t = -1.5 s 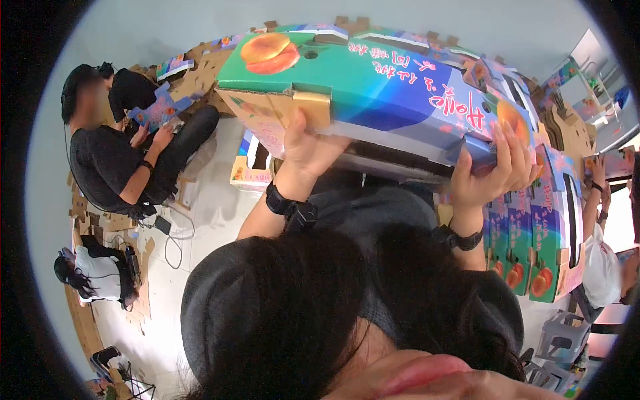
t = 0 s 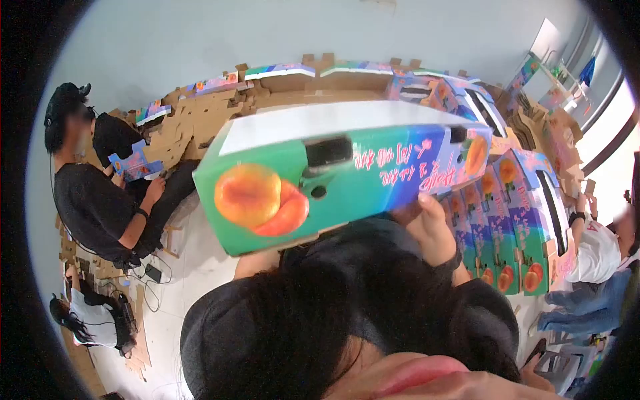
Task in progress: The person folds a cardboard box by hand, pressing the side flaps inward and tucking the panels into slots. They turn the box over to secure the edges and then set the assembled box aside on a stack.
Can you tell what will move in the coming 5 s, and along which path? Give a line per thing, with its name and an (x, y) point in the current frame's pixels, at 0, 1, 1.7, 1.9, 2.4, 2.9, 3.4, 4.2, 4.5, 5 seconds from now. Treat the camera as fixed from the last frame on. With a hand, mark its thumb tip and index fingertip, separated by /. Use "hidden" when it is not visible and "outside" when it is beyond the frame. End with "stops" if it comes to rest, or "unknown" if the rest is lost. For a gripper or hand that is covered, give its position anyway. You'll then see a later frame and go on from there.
colorful peach-print cardboard box: (338, 172) (444, 94) (367, 121) (366, 122) (358, 120) (466, 86) (488, 106) (492, 109) stops
left hand: (261, 212)/(283, 158) (278, 170)/(289, 154) (313, 196)/(291, 157) (303, 187)/(282, 156) (271, 166)/(273, 155) (230, 170)/(245, 164) (242, 164)/(251, 167) (254, 205)/(245, 208) (271, 214)/(249, 195) (270, 198)/(247, 191)
right hand: (421, 196)/(395, 161) (426, 145)/(447, 98) (379, 178)/(365, 142) (369, 186)/(368, 136) (406, 180)/(397, 142) (467, 119)/(470, 85) (491, 117)/(503, 102) (412, 147)/(408, 121) (385, 157)/(392, 131) (376, 147)/(384, 130)

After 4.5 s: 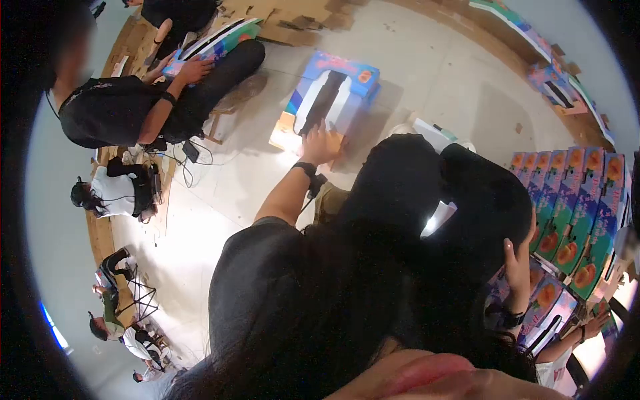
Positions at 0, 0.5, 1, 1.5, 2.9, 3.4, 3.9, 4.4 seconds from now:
colorful peach-print cardboard box: (325, 104) (322, 106) (332, 42) (541, 227) (489, 214) (476, 253) (485, 294) (471, 278)
left hand: (341, 154)/(323, 119) (347, 144)/(321, 119) (350, 151)/(309, 120) (398, 314)/(389, 332) (415, 294)/(442, 304) (398, 302)/(416, 311) (378, 361)/(363, 399) (316, 331)/(288, 251)
right hand: (504, 239)/(534, 205) (507, 228)/(529, 197) (518, 247)/(554, 234) (500, 392)/outside (473, 336)/(495, 351) (506, 383)/(529, 397) (502, 392)/(528, 391) (494, 397)/(523, 390)

